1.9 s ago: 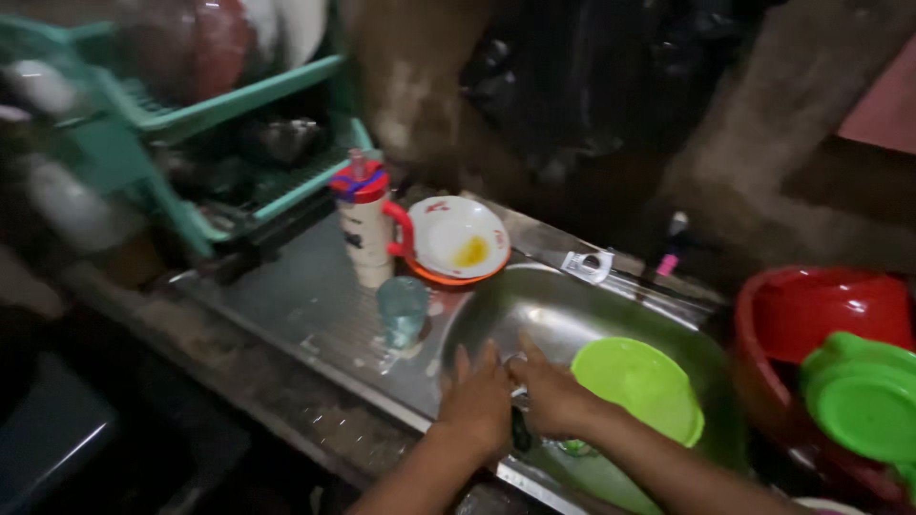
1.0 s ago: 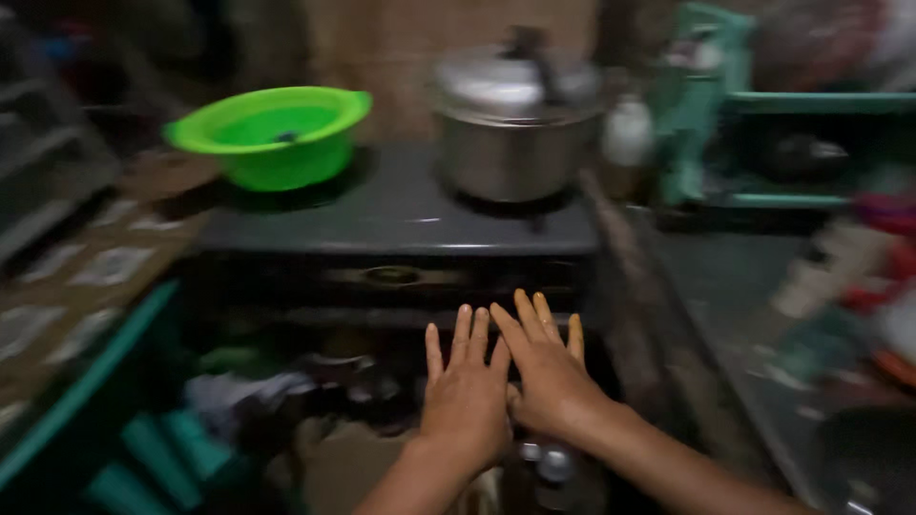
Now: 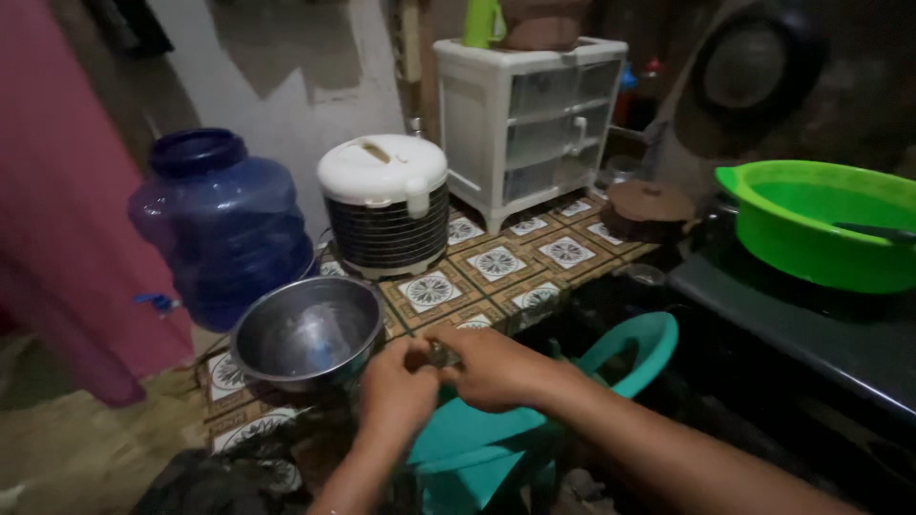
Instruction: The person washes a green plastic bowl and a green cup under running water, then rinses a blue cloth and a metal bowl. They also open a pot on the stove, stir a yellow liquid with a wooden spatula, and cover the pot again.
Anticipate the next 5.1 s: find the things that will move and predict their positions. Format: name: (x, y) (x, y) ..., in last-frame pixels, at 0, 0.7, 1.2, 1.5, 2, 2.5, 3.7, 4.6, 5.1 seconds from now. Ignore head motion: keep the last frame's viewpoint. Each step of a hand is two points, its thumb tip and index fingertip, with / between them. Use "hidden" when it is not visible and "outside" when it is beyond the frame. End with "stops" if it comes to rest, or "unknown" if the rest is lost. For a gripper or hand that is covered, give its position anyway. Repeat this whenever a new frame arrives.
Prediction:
stainless steel bowl: (308, 333) (308, 333) (326, 291) (221, 249) (371, 321) (761, 410) outside hidden hidden
clear plastic cup with blue seal: (315, 343) (315, 343) (315, 343) (315, 343) (485, 342) (901, 390) hidden hidden hidden
left hand: (431, 367)/(430, 352) (376, 392)/(380, 402) (374, 378)/(378, 370) (352, 375)/(356, 358) (457, 382)/(470, 355) (664, 446)/(682, 414) outside outside outside
right hand: (442, 381)/(431, 341) (401, 398)/(392, 365) (437, 391)/(433, 379) (427, 362)/(434, 346) (503, 346)/(522, 293) outside unknown

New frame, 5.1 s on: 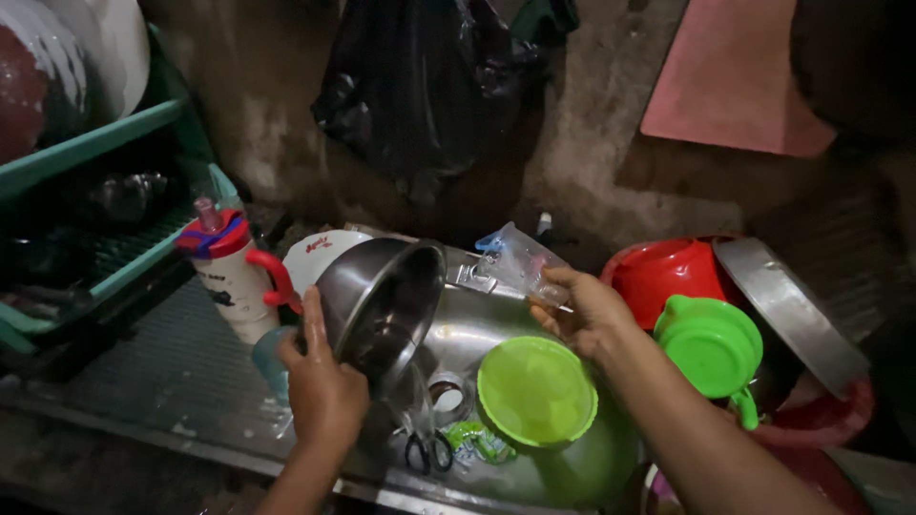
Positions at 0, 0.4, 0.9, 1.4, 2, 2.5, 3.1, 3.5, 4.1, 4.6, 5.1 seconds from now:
stainless steel bowl: (379, 312) (404, 291) (441, 328) (456, 282) (464, 288) (465, 340) (524, 431) (547, 432) (552, 406) (539, 384) (539, 387)
clear plastic cup with blue seal: (522, 266) (517, 265) (561, 69) (549, 49) hidden hidden hidden hidden hidden hidden hidden
yellowish scrubbing cloth: hidden hidden hidden hidden hidden hidden outside outside (523, 399) (527, 352) (531, 348)
left hand: (340, 373)/(304, 287) (357, 349)/(344, 267) (398, 372)/(376, 339) (414, 330)/(411, 315) (414, 333)/(416, 308) (422, 390)/(410, 351) (470, 454)/(458, 417) (495, 462)/(480, 412) (493, 433)/(501, 395) (481, 426)/(474, 372) (483, 417)/(472, 359)
right hand: (549, 270)/(542, 277) (547, 269)/(540, 267) (601, 85)/(621, 63) (582, 57)/(604, 32) (532, 114)/(512, 85) (547, 225)/(546, 210) outside outside (525, 404)/(499, 367) (539, 365)/(532, 343) (540, 358)/(531, 339)

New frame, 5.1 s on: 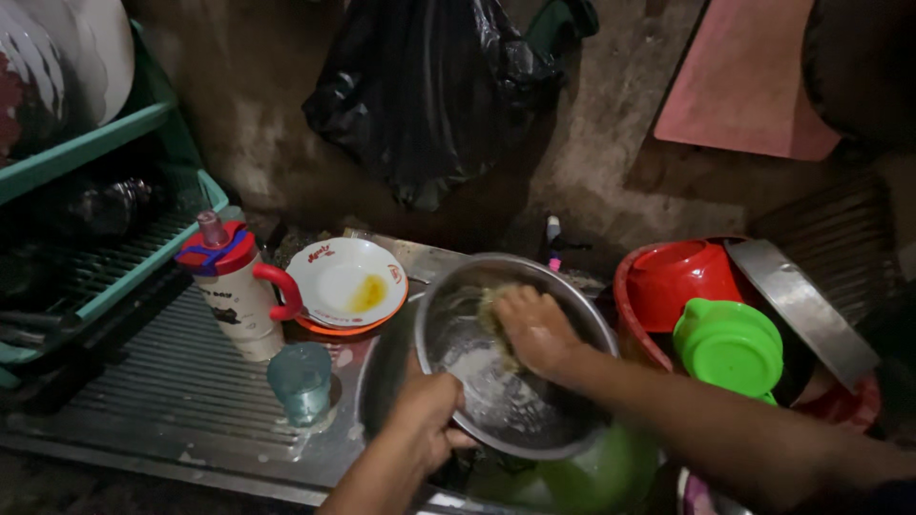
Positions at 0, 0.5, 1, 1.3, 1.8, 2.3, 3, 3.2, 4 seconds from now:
stainless steel bowl: (515, 356) (466, 334) (482, 329) (470, 302) (450, 300) (434, 299) (475, 336) (486, 368) (488, 336)
yellowish scrubbing cloth: (499, 318) (472, 415) (492, 418) (487, 381) (465, 375) (460, 373) (412, 366) (436, 330) (533, 272)
left hand: (463, 395)/(442, 336) (411, 352)/(398, 329) (433, 354)/(441, 337) (427, 346)/(393, 309) (411, 346)/(380, 303) (387, 340)/(381, 321) (401, 368)/(418, 360) (405, 387)/(421, 373) (438, 311)/(430, 313)
right hand: (508, 326)/(498, 308) (472, 438)/(452, 413) (504, 437)/(484, 417) (496, 399)/(466, 370) (462, 386)/(442, 368) (468, 391)/(441, 372) (407, 395)/(390, 373) (442, 351)/(438, 336) (523, 306)/(499, 274)

